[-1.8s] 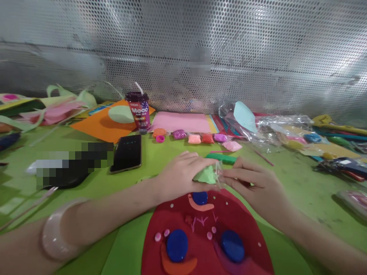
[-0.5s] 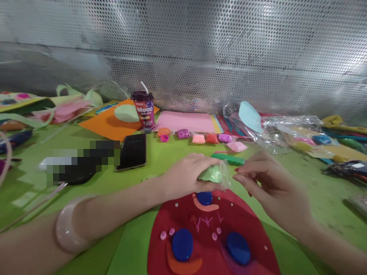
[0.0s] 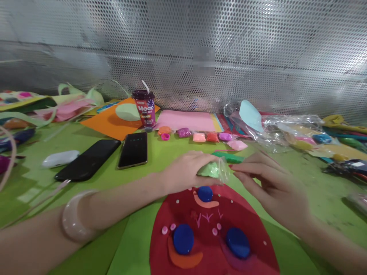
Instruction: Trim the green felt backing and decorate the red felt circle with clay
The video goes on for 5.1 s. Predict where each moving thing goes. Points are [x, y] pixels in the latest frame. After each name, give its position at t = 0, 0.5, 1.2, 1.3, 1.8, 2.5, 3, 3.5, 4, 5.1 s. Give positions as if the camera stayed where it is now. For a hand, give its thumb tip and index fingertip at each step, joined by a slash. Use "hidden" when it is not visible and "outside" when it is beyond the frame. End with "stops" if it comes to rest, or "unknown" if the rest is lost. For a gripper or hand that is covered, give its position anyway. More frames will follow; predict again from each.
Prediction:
left hand: [222, 185]/[220, 161] [218, 176]/[217, 159] [215, 175]/[214, 160] [216, 178]/[215, 160] [217, 181]/[216, 161] [215, 182]/[216, 161] [216, 184]/[215, 163] [215, 183]/[215, 163] [216, 183]/[215, 163] [220, 184]/[221, 164]
right hand: [239, 173]/[231, 170] [226, 198]/[217, 201] [226, 197]/[213, 205] [228, 198]/[210, 204] [226, 206]/[213, 210] [209, 236]/[207, 254] [215, 241]/[206, 252] [220, 246]/[213, 257] [220, 245]/[215, 260] [225, 176]/[223, 174]

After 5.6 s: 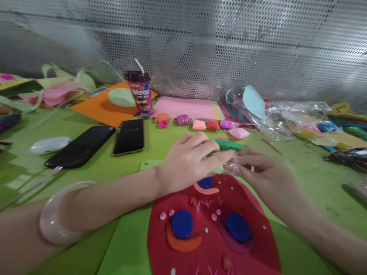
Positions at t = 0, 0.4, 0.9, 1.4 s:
small plastic bag of light green clay: [227, 164] [219, 159] [206, 144] [207, 145]
left hand: [225, 165]/[232, 153] [223, 165]/[226, 146] [215, 152]/[213, 136] [216, 154]/[214, 137]
right hand: [229, 159]/[229, 171] [231, 157]/[230, 163] [238, 146]/[237, 151] [235, 158]/[243, 171]

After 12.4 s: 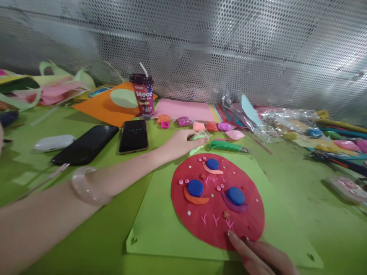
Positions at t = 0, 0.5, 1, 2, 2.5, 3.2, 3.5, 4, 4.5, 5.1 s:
small plastic bag of light green clay: [198, 139] [199, 141] [200, 137] [213, 149] [211, 149] [198, 137] [205, 143] [193, 126] [192, 124] [191, 123]
left hand: [208, 139]/[199, 145] [208, 142]/[199, 146] [209, 141]/[204, 134] [220, 157]/[217, 140] [217, 156]/[215, 141] [205, 144]/[204, 130] [207, 151]/[209, 139] [201, 127]/[197, 125] [199, 123]/[195, 124] [197, 120]/[192, 124]

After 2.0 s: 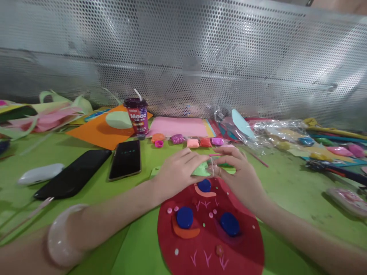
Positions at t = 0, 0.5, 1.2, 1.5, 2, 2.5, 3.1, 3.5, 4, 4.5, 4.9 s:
small plastic bag of light green clay: [205, 168] [203, 169] [190, 156] [197, 162] [185, 145] stops
left hand: [212, 177]/[208, 159] [209, 176]/[207, 160] [197, 163]/[195, 148] [200, 170]/[201, 157] [192, 145]/[189, 143] [190, 142]/[187, 143] [188, 139]/[184, 142] [189, 140]/[185, 142] stops
right hand: [212, 165]/[211, 166] [214, 167]/[211, 169] [213, 163]/[213, 164] [213, 165]/[210, 166] [209, 164]/[207, 166] [188, 175]/[185, 180] [176, 185]/[173, 192] [169, 194]/[167, 201] [170, 192]/[168, 199] [175, 195]/[169, 200] [175, 194]/[168, 198]

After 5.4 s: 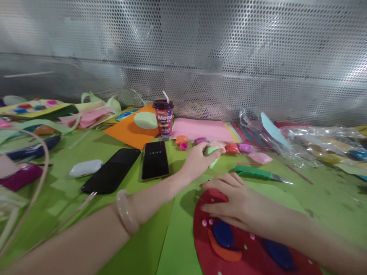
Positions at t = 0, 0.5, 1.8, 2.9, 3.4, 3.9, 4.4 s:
small plastic bag of light green clay: [213, 150] [214, 153] [217, 157] [218, 158] [219, 162] [220, 161] [224, 163]
left hand: [222, 149]/[215, 153] [223, 153]/[217, 153] [226, 158]/[220, 155] [228, 159]/[221, 156] [231, 164]/[223, 162] [232, 166]/[224, 155] [234, 170]/[223, 159]
right hand: [213, 211]/[201, 212] [220, 212]/[203, 208] [223, 205]/[201, 210] [232, 227]/[222, 230] unknown

